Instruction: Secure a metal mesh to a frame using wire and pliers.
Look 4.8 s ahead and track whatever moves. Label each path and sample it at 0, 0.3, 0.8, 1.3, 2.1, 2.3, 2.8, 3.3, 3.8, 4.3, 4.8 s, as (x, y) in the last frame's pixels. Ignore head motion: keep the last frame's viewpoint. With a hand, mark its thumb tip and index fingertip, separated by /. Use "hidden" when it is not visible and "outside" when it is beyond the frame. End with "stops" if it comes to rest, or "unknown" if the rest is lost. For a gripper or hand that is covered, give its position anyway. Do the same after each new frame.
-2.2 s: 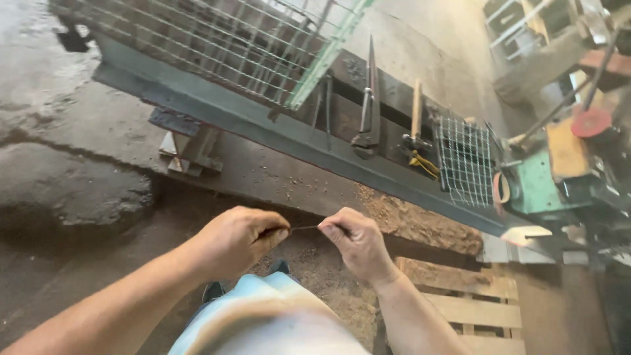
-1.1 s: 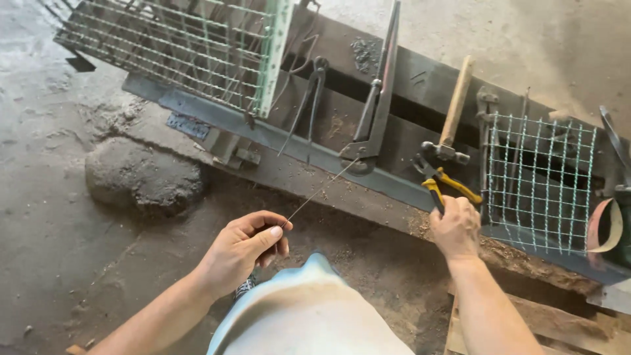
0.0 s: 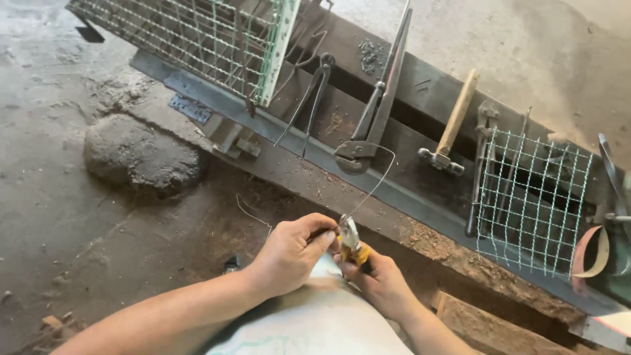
yellow-handled pliers: (352, 244) (346, 246) (348, 253) (342, 256) (339, 278) (340, 273) (350, 262) (384, 233) (421, 181) (430, 186) (430, 186)
thin tie wire: (268, 226) (259, 235) (264, 240) (271, 232) (272, 230) (272, 230) hidden hidden hidden hidden (217, 243)
thin wire with a curved end: (383, 180) (379, 198) (381, 206) (382, 201) (371, 206) (367, 199) (375, 223) (337, 216) (336, 234) hidden hidden
left hand: (331, 235)/(337, 232) (329, 246)/(338, 245) (330, 253)/(335, 254) (339, 254)/(337, 234) (336, 264)/(339, 272) (336, 258)/(339, 264) (339, 252)/(341, 254) (318, 241)/(319, 251) (307, 262)/(310, 262) (318, 270)/(321, 265) (305, 259)/(293, 265)
right hand: (343, 264)/(335, 256) (338, 268)/(336, 262) (335, 278)/(332, 275) (334, 272)/(336, 262) (340, 285)/(340, 275) (343, 279)/(343, 271) (359, 274)/(351, 244) (402, 246)/(389, 230) (425, 198)/(432, 179) (331, 271)/(326, 258) (392, 246)/(385, 244)

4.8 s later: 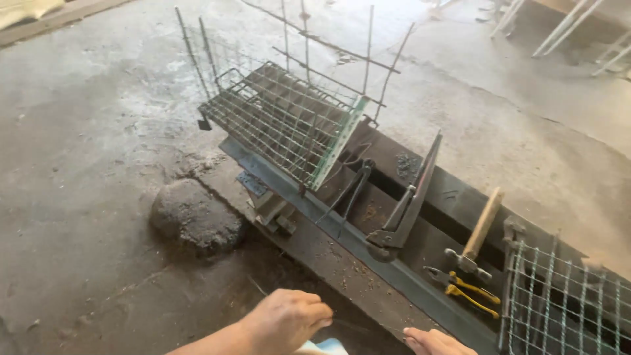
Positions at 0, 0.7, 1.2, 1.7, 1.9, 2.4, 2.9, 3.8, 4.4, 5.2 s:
thin tie wire: (262, 290) hidden hidden hidden outside (438, 334) (361, 342) (218, 295) hidden hidden
thin wire with a curved end: hidden (446, 289) (444, 213) (425, 216) (418, 217) (418, 217) (418, 217) hidden hidden hidden
left hand: (331, 321)/(320, 325) outside (437, 273)/(432, 274) (407, 239)/(436, 245) (414, 260)/(429, 253) (411, 281)/(426, 292) (377, 297)/(392, 299) (206, 285)/(227, 267) (164, 268)/(170, 265) (164, 256)/(177, 267)
right hand: (413, 336)/(406, 331) outside unknown

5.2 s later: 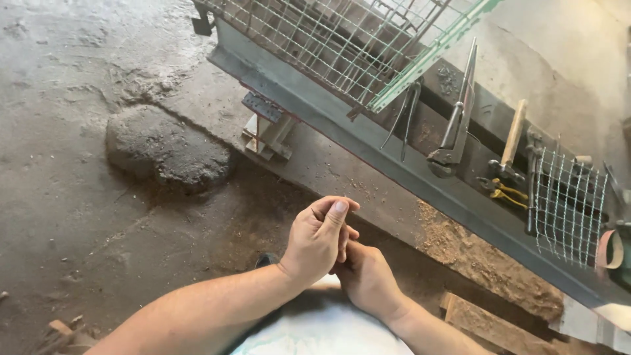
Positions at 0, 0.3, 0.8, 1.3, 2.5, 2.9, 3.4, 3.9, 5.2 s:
yellow-handled pliers: (502, 191) (502, 191) (502, 191) (502, 191) (502, 191) (502, 191) (502, 191) (505, 188) (530, 206)
thin tie wire: hidden hidden hidden hidden (334, 246) (367, 245) (423, 198) (476, 184) (528, 191)
left hand: (344, 201)/(358, 211) (338, 201)/(355, 209) (326, 199)/(346, 206) (310, 197)/(326, 198) (317, 253)/(321, 250) (359, 250)/(367, 244) (421, 205)/(416, 207) (475, 189)/(470, 192) (549, 187)/(539, 197)
right hand: (334, 264)/(348, 268) (325, 264)/(330, 266) (321, 258)/(324, 267) (316, 252)/(314, 256) (341, 257)/(338, 240) (376, 249)/(370, 237) (493, 206)/(515, 185) (501, 204)/(520, 187) (524, 217)/(513, 203)

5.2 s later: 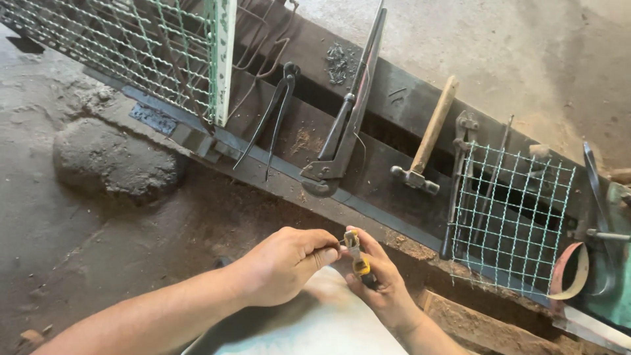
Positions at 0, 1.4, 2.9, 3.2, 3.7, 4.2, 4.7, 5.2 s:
yellow-handled pliers: (359, 258) (354, 253) (352, 265) (354, 266) (351, 265) (354, 259) (349, 265) (348, 268)
thin tie wire: (341, 244) (337, 245) (338, 262) (338, 263) (336, 261) (339, 260) (335, 266) (331, 267)
left hand: (337, 250)/(338, 259) (330, 254)/(338, 247) (335, 270)/(342, 268) (336, 272)/(345, 271) (332, 266)/(342, 269) (331, 272)/(344, 263) (326, 275)/(337, 263) (320, 275)/(334, 266)
right hand: (346, 276)/(339, 253) (350, 267)/(355, 229) (337, 273)/(343, 252) (336, 275)/(344, 257) (337, 269)/(340, 258) (337, 263)/(349, 230) (334, 269)/(337, 251) (331, 272)/(336, 260)

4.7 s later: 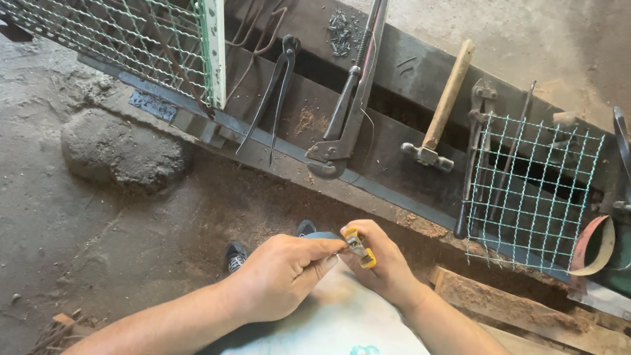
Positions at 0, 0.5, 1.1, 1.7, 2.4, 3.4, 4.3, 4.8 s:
yellow-handled pliers: (359, 248) (358, 252) (357, 253) (349, 251) (361, 234) (420, 183) stops
thin tie wire: (343, 250) (339, 251) (337, 252) (327, 243) (324, 235) (297, 214) (89, 212) (71, 211)
left hand: (334, 262)/(345, 248) (327, 261)/(342, 251) (324, 261)/(339, 250) (321, 251)/(332, 256) (305, 242)/(312, 240) (277, 227)/(287, 222) (69, 211)/(74, 215) (64, 207)/(83, 208)
right hand: (343, 253)/(345, 235) (339, 256)/(344, 244) (337, 254)/(342, 243) (332, 259)/(337, 246) (368, 238)/(365, 220) (370, 209)/(376, 186) (86, 214)/(102, 218) (65, 212)/(78, 212)

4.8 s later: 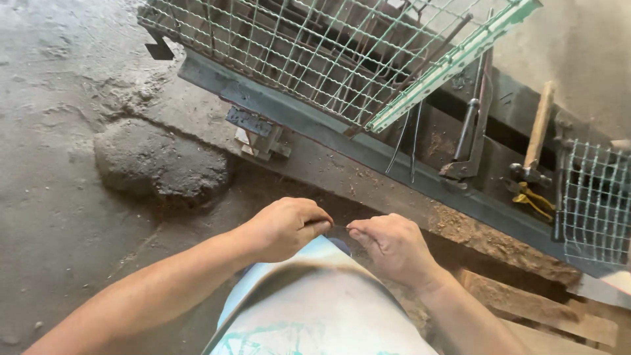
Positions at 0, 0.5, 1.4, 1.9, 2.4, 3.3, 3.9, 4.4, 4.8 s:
thin tie wire: (339, 227) (376, 223) (315, 182) (285, 162) (274, 147) hidden hidden hidden hidden
green wire mesh panel with edge bar: (325, 57) (325, 57) (325, 57) (325, 57) (325, 57) (317, 58) (316, 62) (316, 54) (311, 57)
left hand: (331, 223)/(331, 223) (367, 217)/(366, 219) (286, 156)/(289, 162) (255, 158)/(259, 166) (243, 146)/(248, 151) (329, 123)/(325, 129) (331, 123)/(328, 129) (334, 115)/(334, 120) (333, 120)/(329, 130)
right hand: (353, 228)/(349, 227) (388, 223)/(389, 225) (359, 167)/(368, 157) (377, 154)/(402, 149) (415, 160)/(441, 161) (365, 130)/(362, 139) (361, 141)/(361, 139) (363, 138)/(364, 139) (355, 145)/(366, 158)

